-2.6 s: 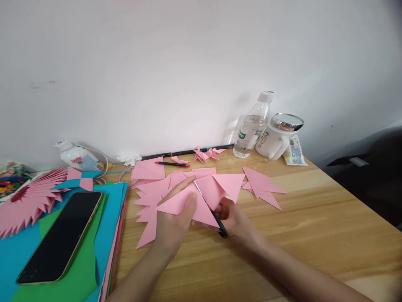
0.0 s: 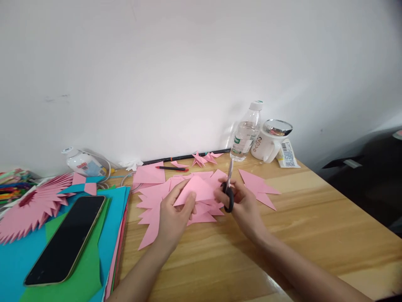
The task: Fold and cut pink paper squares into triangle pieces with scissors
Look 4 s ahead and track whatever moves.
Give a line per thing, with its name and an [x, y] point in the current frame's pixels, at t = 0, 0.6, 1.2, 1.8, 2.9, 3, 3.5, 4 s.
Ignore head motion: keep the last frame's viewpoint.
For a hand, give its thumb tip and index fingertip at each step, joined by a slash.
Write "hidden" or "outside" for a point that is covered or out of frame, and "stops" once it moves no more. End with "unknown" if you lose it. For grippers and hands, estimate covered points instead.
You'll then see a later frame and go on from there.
black-handled scissors: [229, 189] [273, 160] [227, 184] [252, 172] [246, 176] [244, 177] [235, 189] [223, 198]
pink paper triangle: [197, 190] [252, 180] stops
pink paper triangle: [219, 177] [219, 177] [217, 185] [234, 168] [231, 176] [228, 179] [201, 192] [197, 189]
left hand: [196, 192]/[192, 181] [192, 193]/[191, 181] [193, 198]/[195, 186] [153, 181]/[159, 165] [118, 199]/[98, 178] [158, 200]/[149, 170] [198, 196]/[203, 190] [199, 196]/[204, 206]
right hand: [214, 194]/[218, 183] [260, 164]/[266, 158] [229, 189]/[222, 183] [240, 170]/[248, 164] [234, 177]/[240, 169] [231, 180]/[236, 170] [219, 193]/[222, 183] [207, 206]/[217, 189]

